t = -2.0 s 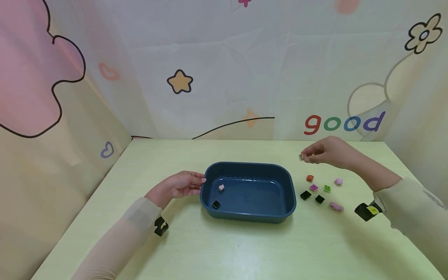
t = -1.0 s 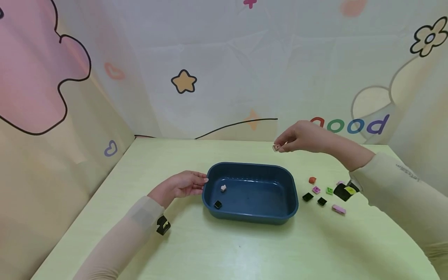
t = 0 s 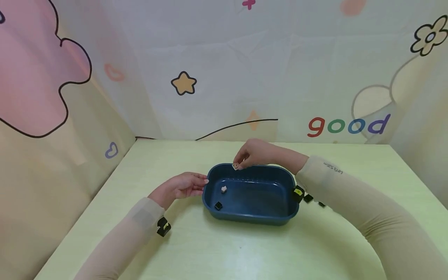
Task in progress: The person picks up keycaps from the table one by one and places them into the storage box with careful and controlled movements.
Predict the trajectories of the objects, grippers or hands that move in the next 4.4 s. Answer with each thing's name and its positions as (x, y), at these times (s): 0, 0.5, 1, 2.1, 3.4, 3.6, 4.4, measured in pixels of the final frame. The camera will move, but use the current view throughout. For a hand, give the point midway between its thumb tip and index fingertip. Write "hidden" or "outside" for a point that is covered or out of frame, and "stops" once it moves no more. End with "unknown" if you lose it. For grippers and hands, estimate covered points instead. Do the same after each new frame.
tan square keycap: (236, 166) (231, 178) (231, 184) (233, 189) stops
right hand: (239, 165) (232, 175) (231, 182) (235, 186) (235, 184) (235, 182) (243, 171)

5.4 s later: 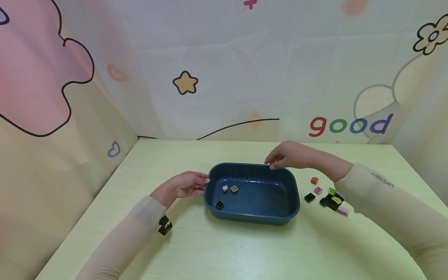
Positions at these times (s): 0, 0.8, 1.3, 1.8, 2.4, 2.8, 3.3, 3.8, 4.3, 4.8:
long pink keycap: (342, 212) (342, 212) (342, 212) (342, 212) (342, 212) (342, 212) (341, 209) (341, 209) (343, 198) (341, 186)
right hand: (268, 165) (296, 167) (318, 178) (328, 189) (339, 200) (339, 204) (338, 205) (340, 204) (342, 196) (339, 185)

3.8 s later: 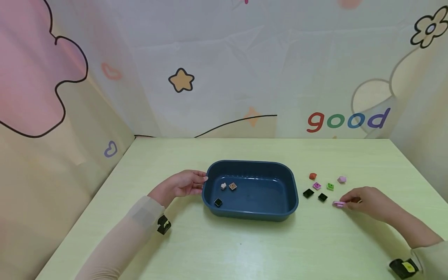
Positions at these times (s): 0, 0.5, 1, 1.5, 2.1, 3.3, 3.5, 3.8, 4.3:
long pink keycap: (339, 204) (341, 193) (339, 182) (337, 173) (326, 156) (275, 152) (269, 153) (260, 157) (247, 166)
right hand: (338, 199) (340, 191) (337, 180) (336, 172) (326, 156) (278, 151) (271, 153) (262, 156) (250, 163)

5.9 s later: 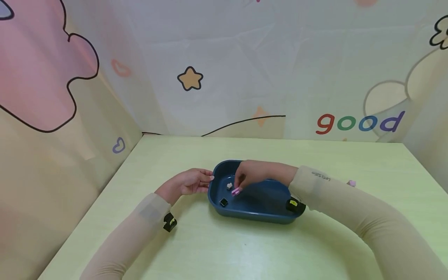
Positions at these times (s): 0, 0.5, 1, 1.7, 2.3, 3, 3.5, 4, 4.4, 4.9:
long pink keycap: (237, 191) (235, 197) stops
right hand: (238, 187) (236, 192) (236, 194) (235, 194) (234, 194) (241, 176) (253, 167) (269, 166) (280, 167) (294, 168)

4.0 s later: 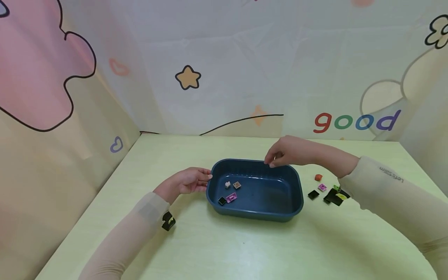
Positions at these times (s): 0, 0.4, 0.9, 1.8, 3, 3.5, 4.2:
right hand: (267, 165) (277, 165) (292, 167) (324, 173) (350, 174) (345, 178) (344, 180)

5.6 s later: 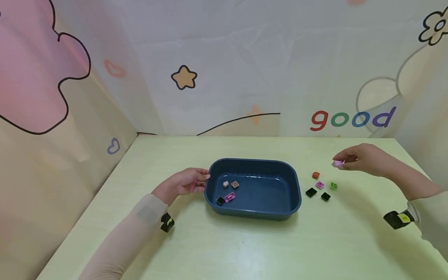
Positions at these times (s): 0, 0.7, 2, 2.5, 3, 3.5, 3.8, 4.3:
small light pink keycap: (337, 164) (308, 151) (249, 152) (241, 166) (239, 173) (241, 179) (243, 180) (244, 183)
right hand: (330, 164) (304, 153) (248, 153) (242, 165) (239, 173) (241, 177) (242, 179) (244, 182)

